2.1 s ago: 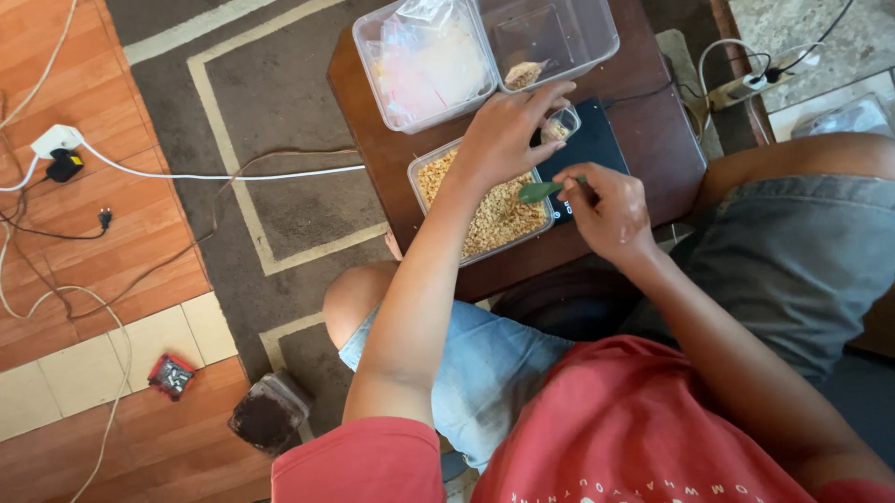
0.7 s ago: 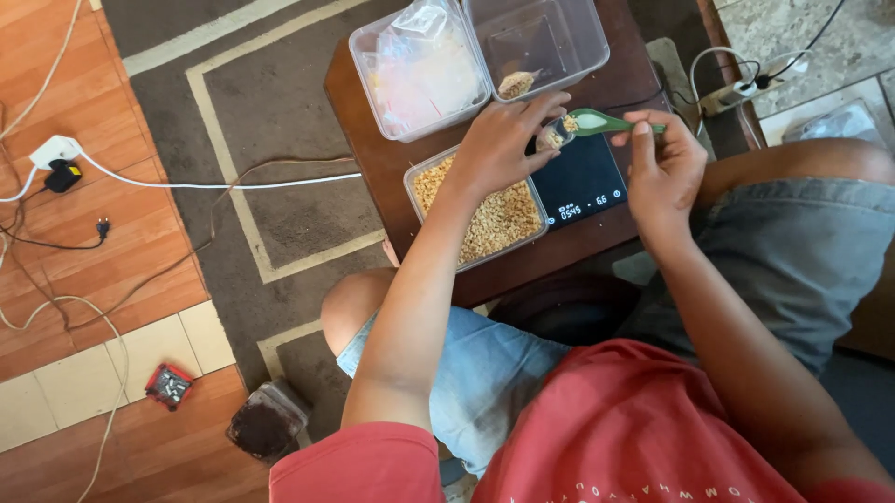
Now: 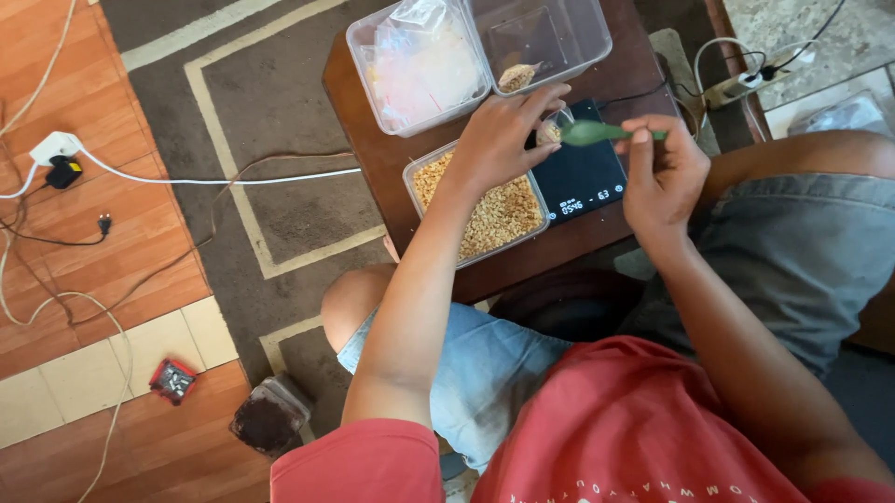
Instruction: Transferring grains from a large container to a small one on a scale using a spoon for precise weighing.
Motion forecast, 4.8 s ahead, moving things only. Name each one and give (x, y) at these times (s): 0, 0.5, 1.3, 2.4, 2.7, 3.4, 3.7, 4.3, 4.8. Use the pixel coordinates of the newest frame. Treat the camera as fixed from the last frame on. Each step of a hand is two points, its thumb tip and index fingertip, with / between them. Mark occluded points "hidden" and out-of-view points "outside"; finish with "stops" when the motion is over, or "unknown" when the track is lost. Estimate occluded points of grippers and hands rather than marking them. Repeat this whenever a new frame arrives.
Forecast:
green plastic spoon: (604, 133) (543, 191) (541, 192) (573, 178) (529, 207) (601, 145) (609, 118) (604, 140) (532, 210)
right hand: (639, 134)/(630, 126) (564, 188)/(555, 183) (571, 181)/(557, 180) (598, 173)/(586, 170) (545, 207)/(537, 204) (632, 141)/(621, 138) (641, 122)/(630, 113) (632, 140)/(623, 134) (549, 206)/(540, 200)

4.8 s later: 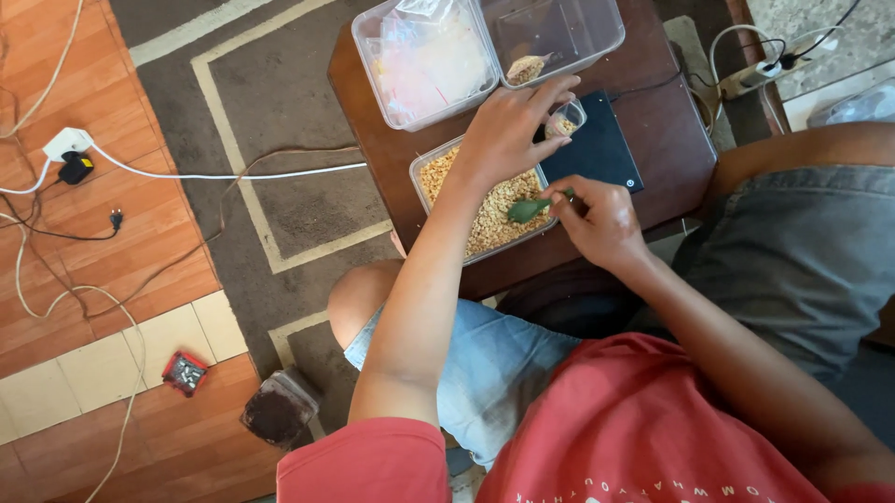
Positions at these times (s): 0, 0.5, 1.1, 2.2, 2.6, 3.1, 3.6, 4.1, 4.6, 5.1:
green plastic spoon: (538, 205) (547, 197) (615, 115) (615, 128) (548, 190) (545, 192) (612, 125) (609, 106) (876, 107) (866, 83)
right hand: (556, 201)/(546, 195) (571, 189)/(557, 188) (650, 119)/(639, 109) (649, 124)/(641, 120) (571, 186)/(560, 178) (570, 184)/(557, 181) (647, 123)/(634, 117) (640, 116)/(631, 104) outside outside

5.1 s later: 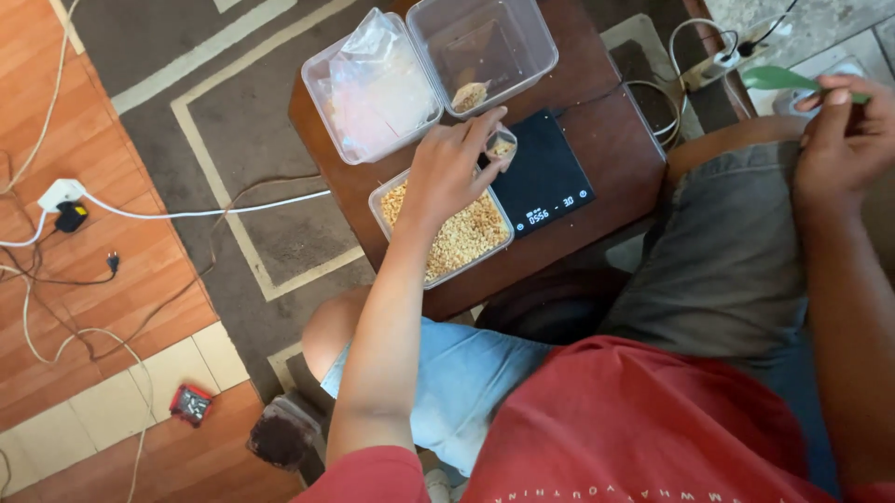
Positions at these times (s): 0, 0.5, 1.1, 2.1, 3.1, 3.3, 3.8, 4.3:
green plastic spoon: (794, 81) (784, 79) (787, 60) (739, 67) (480, 143) (479, 146) (522, 111) (568, 129)
small clear cup: (501, 145) (510, 157) (525, 160) (541, 164) stops
left hand: (500, 154)/(499, 107) (509, 163)/(497, 118) (527, 171)/(509, 138) (550, 174)/(531, 143) (549, 178)/(526, 153) (550, 180)/(530, 155) (551, 180)/(534, 155) (552, 178)/(525, 153)
right hand: (840, 92)/(833, 81) (825, 85)/(810, 76) (832, 71)/(818, 59) (776, 71)/(765, 60) (480, 128)/(479, 131) (478, 127)/(479, 133) (538, 81)/(525, 94) (583, 103)/(573, 120)

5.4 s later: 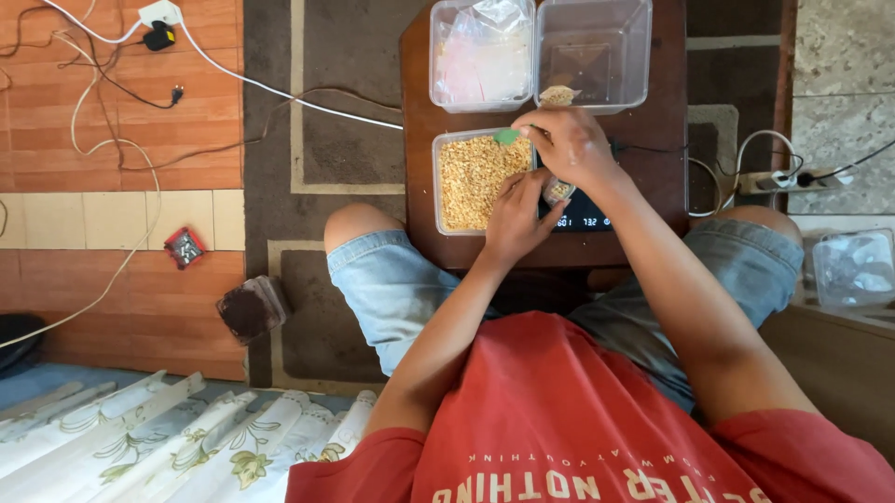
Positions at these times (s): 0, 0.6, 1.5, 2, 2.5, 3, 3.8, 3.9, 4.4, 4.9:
green plastic spoon: (515, 134) (558, 130) (585, 175) (594, 149) (522, 132) (539, 127) (602, 152) (597, 159) (588, 166) (547, 131)
right hand: (523, 127)/(515, 127) (580, 115)/(568, 117) (608, 163)/(595, 169) (623, 132)/(603, 142) (535, 123)/(528, 126) (559, 116)/(548, 114) (631, 136)/(615, 140) (623, 142)/(609, 151) (614, 149)/(599, 161) (565, 123)/(552, 118)

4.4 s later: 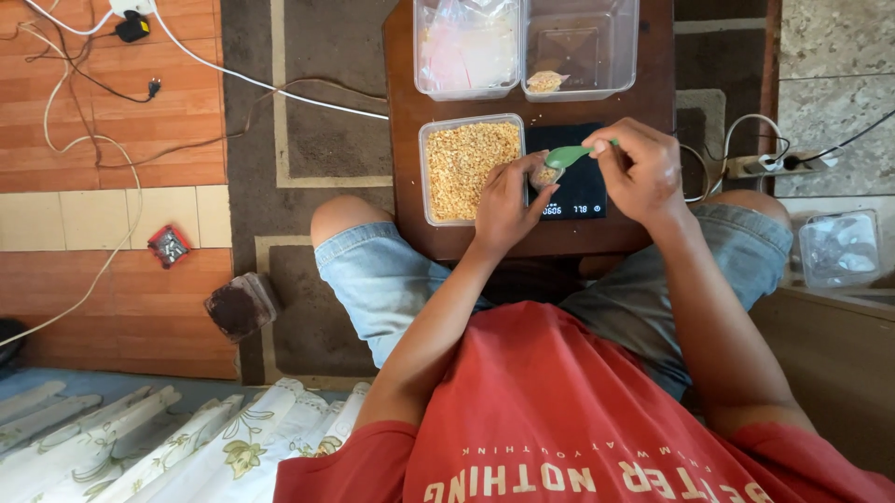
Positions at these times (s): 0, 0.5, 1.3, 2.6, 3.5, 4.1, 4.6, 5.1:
green plastic spoon: (576, 152) (534, 117) (537, 119) (570, 159) (525, 116) (516, 131) (522, 127) (579, 118)
right hand: (602, 134)/(587, 147) (552, 109)/(539, 104) (556, 102)/(545, 109) (594, 142)/(581, 153) (538, 104)/(531, 103) (534, 121)/(520, 118) (540, 114)/(529, 115) (604, 104)/(592, 102)

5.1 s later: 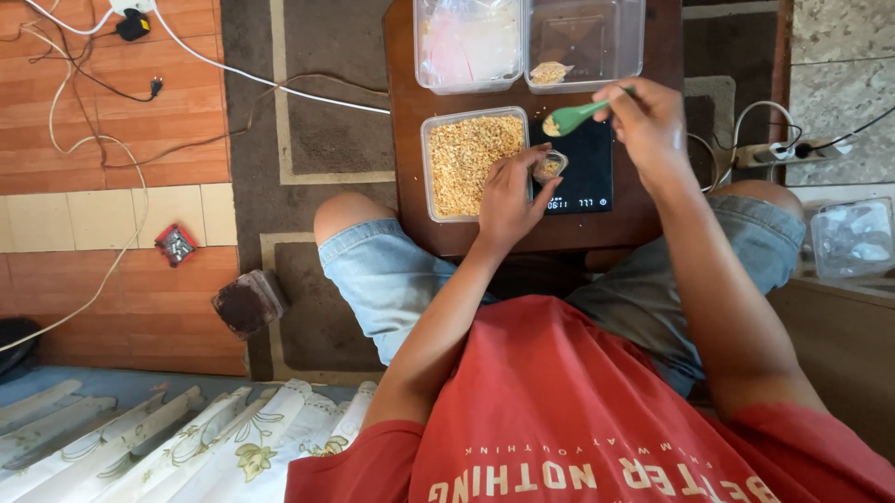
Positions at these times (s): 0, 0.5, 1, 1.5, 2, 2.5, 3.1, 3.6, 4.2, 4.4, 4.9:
green plastic spoon: (583, 112) (581, 142) (579, 146) (547, 110) (517, 113) (526, 115) (578, 115) (580, 150) (583, 144) (592, 117) (519, 116)
right hand: (609, 96)/(596, 95) (604, 127)/(593, 137) (601, 126)/(590, 139) (564, 99)/(554, 94) (533, 110)/(529, 114) (546, 106)/(536, 102) (606, 102)/(591, 98) (605, 135)/(594, 143) (607, 127)/(595, 141) (624, 96)/(606, 118) (540, 102)/(531, 106)

